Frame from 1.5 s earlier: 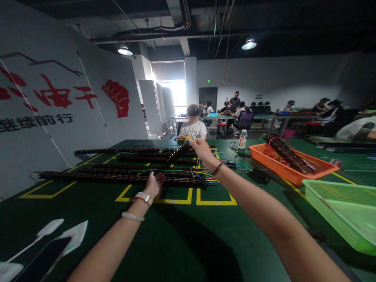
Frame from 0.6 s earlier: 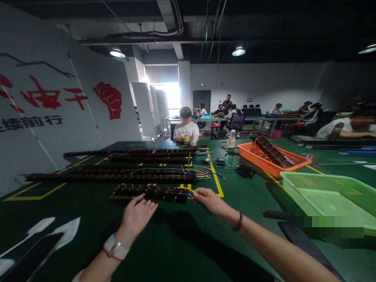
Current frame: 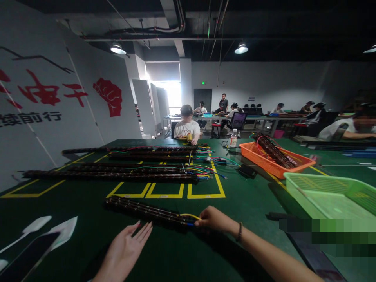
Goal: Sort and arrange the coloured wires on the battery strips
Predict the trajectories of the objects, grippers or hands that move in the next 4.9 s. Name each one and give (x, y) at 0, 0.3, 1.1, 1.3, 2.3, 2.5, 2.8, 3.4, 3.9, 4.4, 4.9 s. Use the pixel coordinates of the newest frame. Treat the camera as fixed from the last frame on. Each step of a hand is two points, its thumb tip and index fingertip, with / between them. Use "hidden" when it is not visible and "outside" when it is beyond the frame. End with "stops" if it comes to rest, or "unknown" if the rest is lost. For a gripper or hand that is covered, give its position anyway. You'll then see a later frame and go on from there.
left hand: (140, 228)/(141, 221) (176, 244)/(181, 246) (207, 232)/(214, 235) (206, 230)/(213, 231) (199, 223)/(203, 224) (199, 221)/(206, 220) (198, 219)/(206, 221) (198, 220)/(205, 223) (198, 220)/(205, 222) (199, 217)/(205, 219) (199, 216)/(205, 223)
right hand: (196, 224)/(199, 228) (197, 225)/(200, 229) (202, 228)/(201, 228) (202, 228)/(204, 230) (205, 223)/(208, 223) (208, 225)/(211, 225) (209, 224)/(209, 227) (205, 208)/(206, 210) (204, 211)/(204, 211) (208, 214)/(211, 216) (206, 205)/(207, 205)

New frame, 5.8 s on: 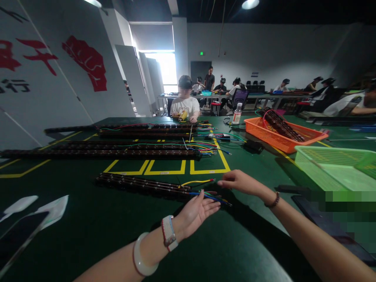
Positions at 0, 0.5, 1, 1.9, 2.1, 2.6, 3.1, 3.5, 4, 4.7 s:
left hand: (205, 191)/(214, 195) (205, 190)/(216, 196) (206, 193)/(216, 198) (204, 191)/(214, 199) (205, 191)/(216, 199) (204, 190)/(218, 197) (215, 199)/(220, 212) (216, 200)/(220, 212) (215, 200)/(220, 210) (210, 194)/(222, 205)
right hand: (220, 184)/(225, 189) (224, 193)/(231, 199) (218, 189)/(224, 191) (218, 189)/(222, 189) (217, 187)/(224, 190) (218, 201)/(228, 209) (217, 198)/(226, 203) (215, 201)/(227, 206) (206, 199)/(202, 179) (207, 195)/(208, 197)

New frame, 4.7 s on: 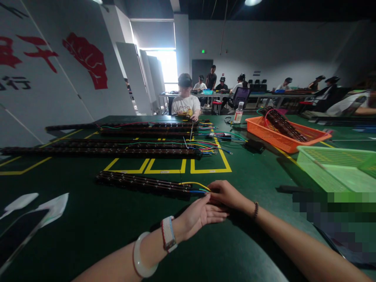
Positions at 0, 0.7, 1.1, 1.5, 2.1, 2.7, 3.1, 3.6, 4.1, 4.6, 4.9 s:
left hand: (210, 194)/(222, 205) (204, 191)/(207, 193) (205, 191)/(207, 194) (204, 192)/(210, 194) (206, 191)/(214, 188) (205, 190)/(215, 188) (203, 189)/(212, 191) (204, 190)/(212, 192) (204, 188)/(211, 192) (205, 190)/(214, 192) (206, 190)/(215, 192)
right hand: (207, 194)/(208, 197) (209, 201)/(204, 196) (210, 202)/(204, 200) (207, 196)/(208, 196) (208, 202)/(212, 209) (208, 208)/(203, 202) (211, 201)/(210, 200) (213, 203)/(212, 202) (217, 197)/(219, 197) (214, 179)/(215, 179) (212, 178)/(212, 178)

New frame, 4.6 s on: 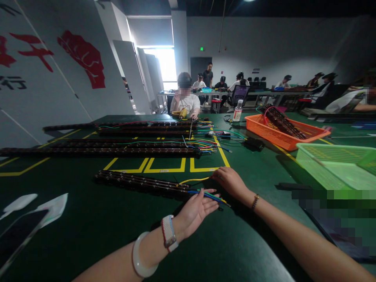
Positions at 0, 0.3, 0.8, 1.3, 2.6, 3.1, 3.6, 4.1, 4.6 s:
left hand: (204, 188)/(213, 191) (205, 188)/(215, 191) (206, 189)/(216, 192) (204, 188)/(215, 190) (204, 188)/(213, 197) (204, 188)/(214, 196) (204, 186)/(214, 194) (212, 195)/(217, 204) (212, 194)/(217, 203)
right hand: (214, 177)/(214, 178) (212, 177)/(212, 176) (216, 179)/(216, 180) (219, 208)/(223, 206) (216, 184)/(225, 186) (222, 194)/(225, 197) (222, 200)/(212, 196) (218, 196)/(211, 193) (223, 182)/(217, 180)

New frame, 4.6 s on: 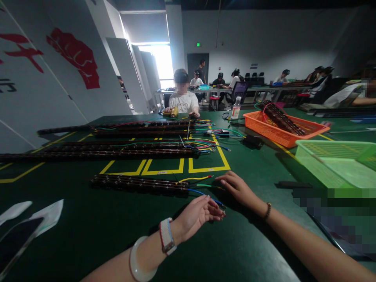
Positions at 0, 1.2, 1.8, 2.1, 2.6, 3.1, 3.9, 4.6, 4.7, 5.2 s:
left hand: (211, 197)/(216, 205) (210, 196)/(215, 205) (209, 195)/(219, 218) (207, 191)/(224, 216) (203, 188)/(209, 194) (202, 188)/(208, 194) (202, 191)/(214, 192) (201, 188)/(214, 187) (201, 187)/(214, 188) (205, 190)/(210, 192)
right hand: (222, 183)/(215, 181) (204, 192)/(204, 191) (203, 202)/(201, 199) (204, 197)/(205, 198) (207, 200)/(202, 195) (209, 203)/(202, 199) (210, 192)/(214, 193) (209, 194)/(212, 208) (209, 196)/(209, 206) (210, 197)/(209, 201)

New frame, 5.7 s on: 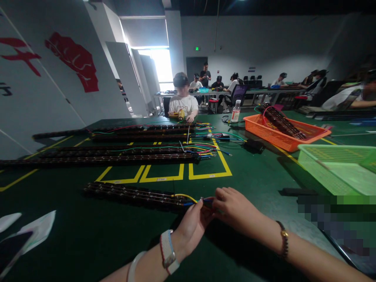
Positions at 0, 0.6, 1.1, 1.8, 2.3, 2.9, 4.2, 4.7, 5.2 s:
right hand: (215, 212)/(216, 208) (215, 210)/(216, 209) (219, 201)/(222, 202) (212, 181)/(212, 182) (222, 189)/(223, 188) (226, 221)/(230, 219) (219, 181)/(225, 184) (217, 192)/(220, 190) (225, 217)/(223, 207)

